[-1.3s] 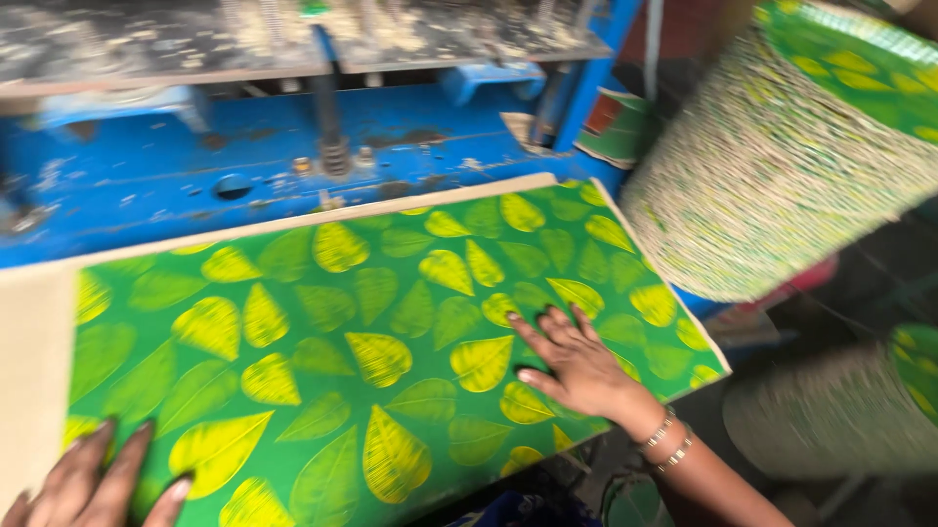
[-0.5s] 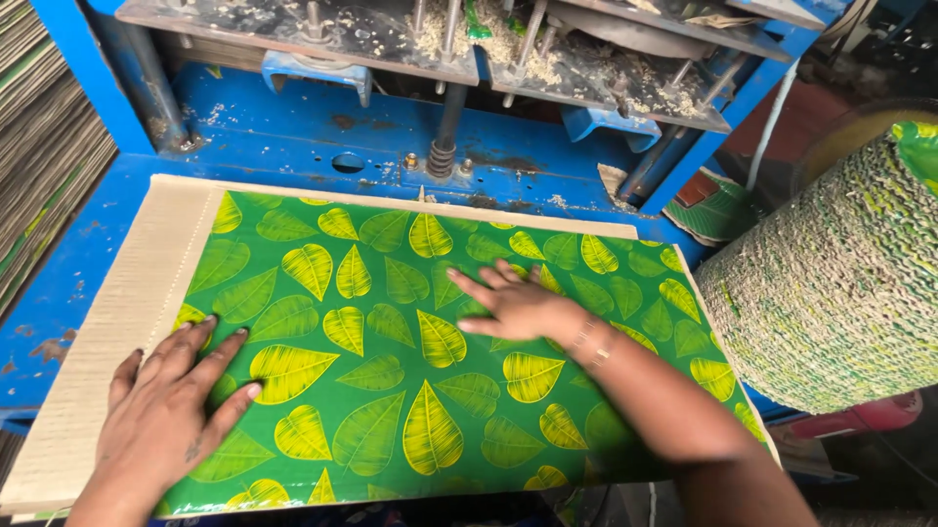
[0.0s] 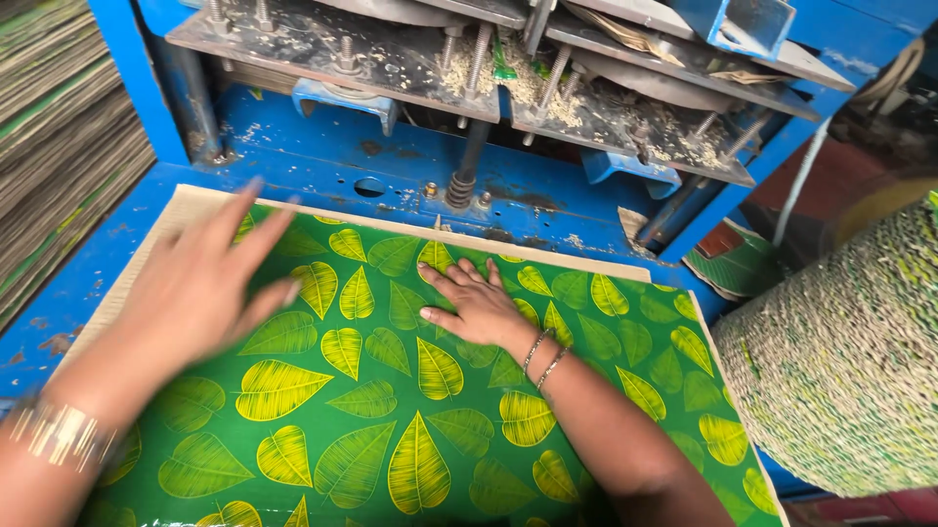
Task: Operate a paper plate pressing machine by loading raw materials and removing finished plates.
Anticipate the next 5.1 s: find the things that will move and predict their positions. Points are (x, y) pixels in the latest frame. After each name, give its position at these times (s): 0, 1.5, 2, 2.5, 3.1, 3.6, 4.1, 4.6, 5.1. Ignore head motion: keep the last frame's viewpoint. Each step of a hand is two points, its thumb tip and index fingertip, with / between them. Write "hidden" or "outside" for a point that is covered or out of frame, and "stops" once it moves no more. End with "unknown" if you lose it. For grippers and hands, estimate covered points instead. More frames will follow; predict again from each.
green and brown paper trim scraps: hidden (515, 38) (509, 94) (498, 140) (371, 262) (187, 226) (97, 241) (20, 254) (20, 254)
green leaf-print paper plate: hidden hidden (658, 86) (658, 86) (658, 86) (658, 86) (658, 86) (602, 118) (605, 180)
left hand: (294, 291)/(287, 204) (464, 73)/(447, 33) (446, 97)/(442, 79) (434, 155)/(435, 150) (287, 306)/(294, 297) (72, 249)/outside (78, 218)/(76, 167) (423, 117)/(408, 96) (406, 78)/(401, 79)
right hand: (423, 313)/(421, 264) (587, 126)/(624, 85) (569, 140)/(596, 112) (528, 214)/(542, 211) (412, 367)/(431, 328) (89, 263)/(28, 217) (284, 277)/(265, 232) (581, 166)/(585, 163) (624, 278)/(645, 242)

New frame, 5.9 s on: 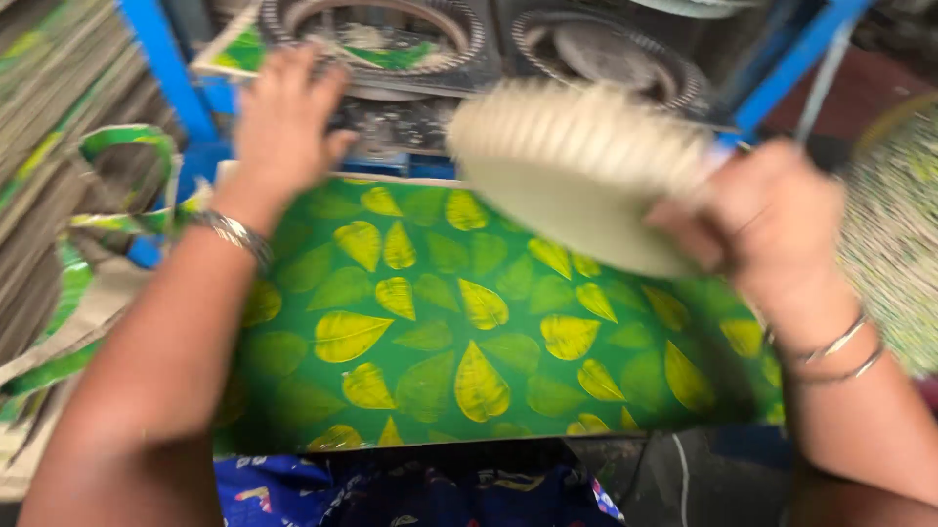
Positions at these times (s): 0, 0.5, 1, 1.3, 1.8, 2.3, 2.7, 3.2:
green leaf-print paper sheet: (481, 310) (481, 310) (481, 310) (475, 301) (481, 282) (445, 130) (454, 45) (451, 35)
green leaf-print paper plate: (586, 168) outside hidden hidden hidden hidden hidden hidden
green leaf-print paper plate: (589, 187) outside outside stops
right hand: (652, 213)/(678, 193) outside (928, 205)/outside (773, 355)/(800, 349) unknown

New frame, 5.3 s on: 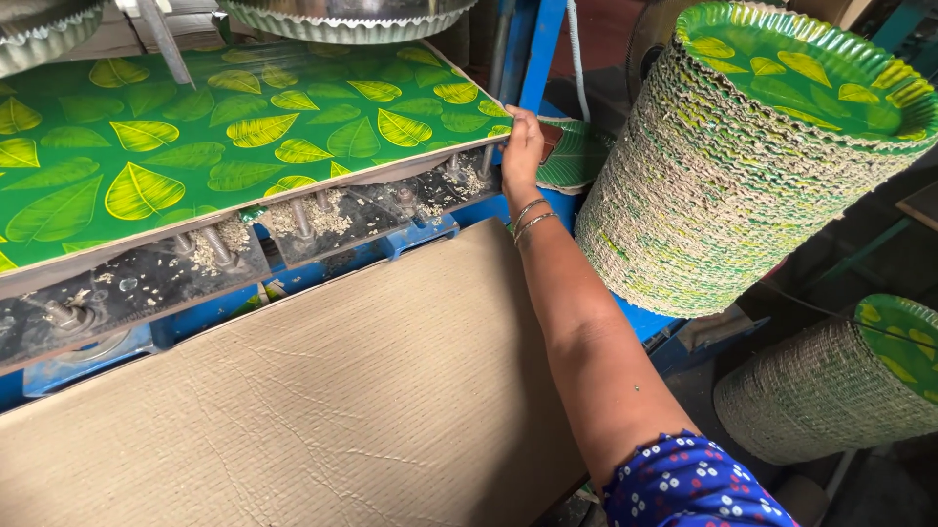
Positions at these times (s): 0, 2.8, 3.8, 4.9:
green leaf-print paper sheet: (169, 139) (157, 114) hidden hidden
right hand: (521, 114)/(504, 110) (533, 77)/(511, 74) (494, 118)/(510, 89) (305, 459)/(264, 427)

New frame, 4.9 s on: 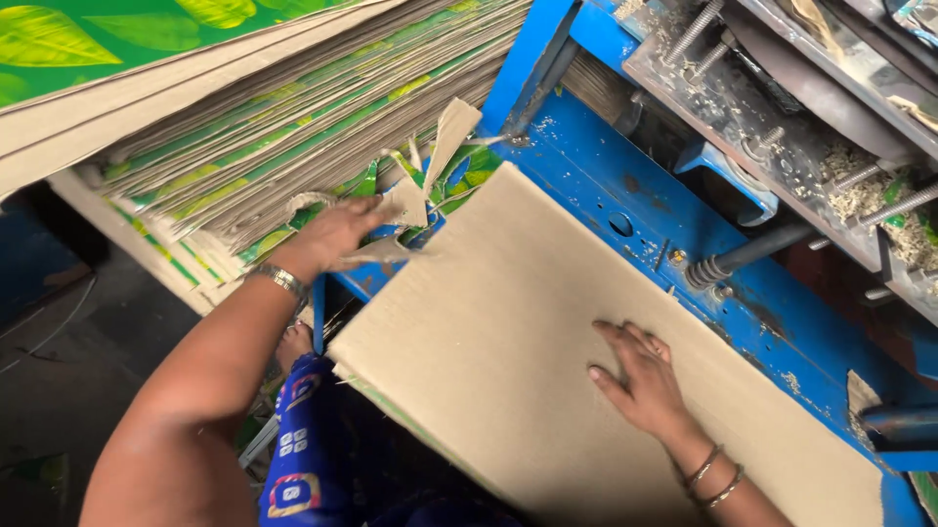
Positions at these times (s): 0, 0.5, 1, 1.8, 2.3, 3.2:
green and brown paper trim scraps: (403, 198) (448, 148) (584, 142) (631, 179) (631, 179) hidden
left hand: (374, 258)/(398, 204) (449, 189)/(433, 175) (602, 181)/(607, 150) (428, 306)/(444, 247) (403, 246)/(406, 222) (404, 238)/(398, 215)
right hand: (594, 370)/(601, 326) (598, 378)/(607, 332) (589, 366)/(600, 319) (587, 360)/(598, 316) (579, 244)/(578, 225) (645, 250)/(646, 230)

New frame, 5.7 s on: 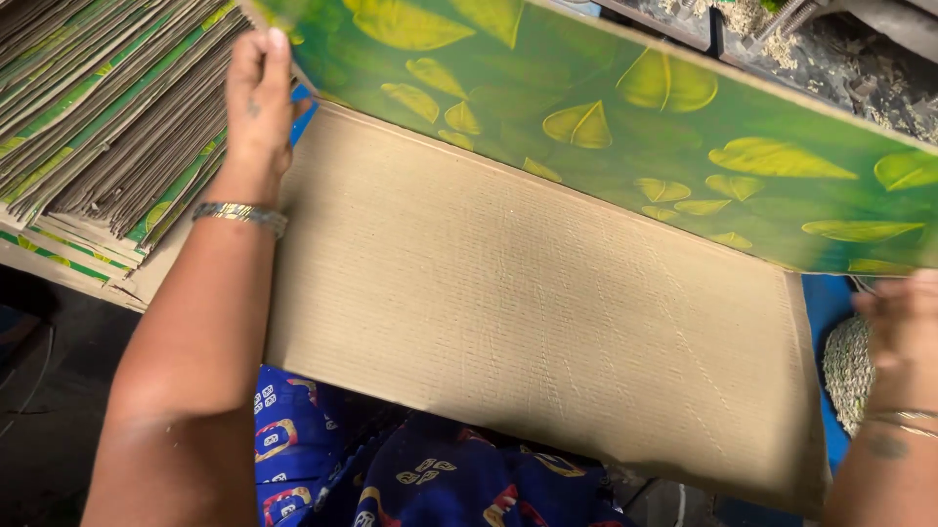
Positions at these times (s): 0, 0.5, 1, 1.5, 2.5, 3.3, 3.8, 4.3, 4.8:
green leaf-print paper sheet with brown back: (616, 117) (616, 98) (642, 99) (625, 103) (542, 180) (577, 266) (574, 283) stops
brown cardboard sheet: (535, 300) (535, 300) (499, 263) (495, 264) (429, 346) (297, 156) stops
green leaf-print paper plate: hidden hidden hidden hidden hidden hidden outside (912, 11) (853, 46)
left hand: (281, 35)/(288, 51) (492, 187)/(466, 134) (558, 212)/(537, 166) (553, 207)/(567, 159) (466, 221)/(469, 203) (379, 167)/(373, 125) (653, 6)/outside (617, 10)/(616, 7) outside

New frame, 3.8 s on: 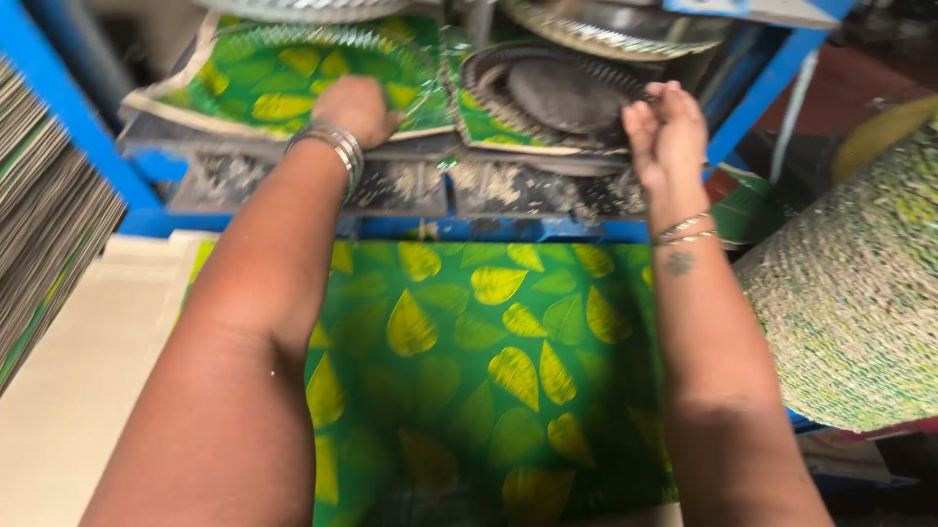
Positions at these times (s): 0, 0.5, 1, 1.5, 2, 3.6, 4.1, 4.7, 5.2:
green leaf-print paper plate: (300, 81) (297, 86) (302, 79) (329, 128) (453, 360) hidden hidden outside outside
green leaf-print paper plate: (616, 32) (594, 50) (576, 81) (573, 237) (468, 384) hidden hidden outside outside
green paper trim scrap: (169, 100) (169, 100) (169, 100) (129, 207) (186, 501) hidden (152, 391) stops
green paper trim frame with round hole: (491, 129) (491, 129) (491, 129) (491, 129) (491, 129) (491, 129) (491, 129) (461, 158) hidden
left hand: (402, 109)/(380, 102) (379, 117)/(380, 112) (372, 100)/(365, 94) (346, 208)/(341, 202) (430, 479)/(437, 469) unknown
right hand: (675, 82)/(659, 91) (689, 63)/(677, 68) (682, 86)/(674, 87) (737, 284)/(730, 285) (608, 438)/(653, 383) unknown

